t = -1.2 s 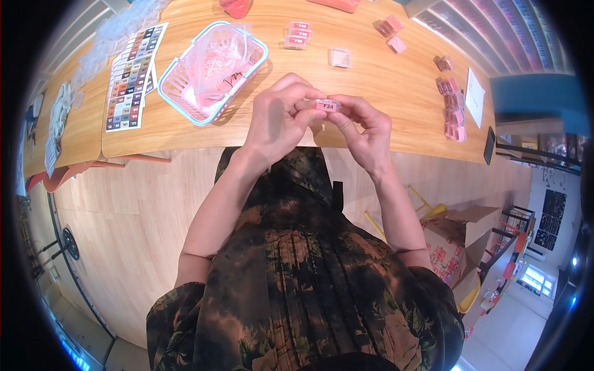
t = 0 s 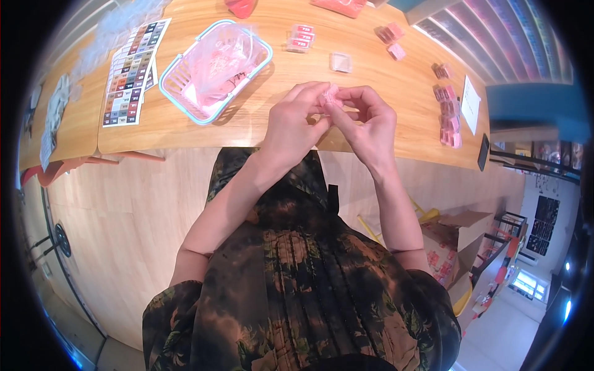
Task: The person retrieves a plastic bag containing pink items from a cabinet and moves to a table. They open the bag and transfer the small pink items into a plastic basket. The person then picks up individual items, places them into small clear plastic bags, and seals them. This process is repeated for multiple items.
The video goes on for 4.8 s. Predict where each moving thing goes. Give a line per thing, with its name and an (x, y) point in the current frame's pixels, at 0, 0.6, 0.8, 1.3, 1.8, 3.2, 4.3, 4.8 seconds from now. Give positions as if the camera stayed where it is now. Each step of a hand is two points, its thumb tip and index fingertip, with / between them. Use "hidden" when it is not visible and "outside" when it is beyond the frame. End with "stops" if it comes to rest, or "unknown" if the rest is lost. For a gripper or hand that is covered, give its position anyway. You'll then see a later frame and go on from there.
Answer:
small clear box of pink beads: (329, 96) (325, 98) (375, 74) (395, 50) stops
small clear hinged box: (341, 63) (341, 63) (341, 63) (341, 63) (324, 90) (320, 88) (203, 106) (205, 107)
left hand: (331, 115)/(328, 84) (330, 117)/(324, 87) (330, 121)/(322, 85) (313, 111)/(311, 94) (323, 106)/(323, 71) (326, 116)/(314, 71) (220, 94)/(207, 85) (222, 94)/(210, 85)
right hand: (329, 104)/(337, 96) (328, 105)/(335, 98) (374, 75)/(381, 76) (370, 60)/(379, 47) (326, 95)/(328, 84) (345, 82)/(343, 82) (237, 54)/(244, 55) (244, 42)/(252, 46)

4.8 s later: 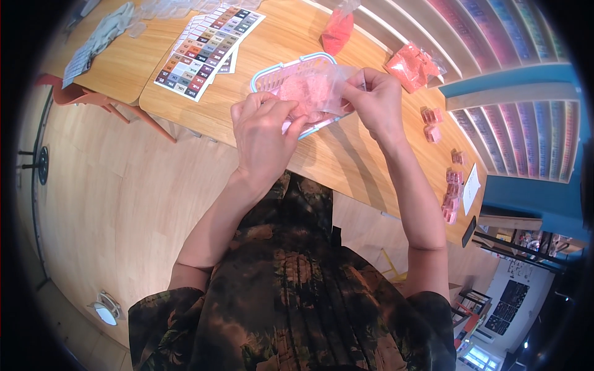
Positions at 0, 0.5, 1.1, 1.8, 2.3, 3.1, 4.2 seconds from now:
small clear hinged box: (287, 124) (287, 125) (287, 127) (376, 134) (388, 137) (385, 146) hidden
left hand: (303, 119)/(296, 106) (301, 120)/(295, 107) (306, 117)/(301, 108) (375, 154)/(365, 118) (381, 151)/(389, 118) (376, 165)/(379, 129) (302, 114)/(302, 98)
right hand: (340, 85)/(344, 91) (340, 82)/(344, 90) (351, 81)/(351, 87) (394, 124)/(385, 127) (384, 150)/(394, 135) (393, 149)/(395, 144) (353, 80)/(351, 69)

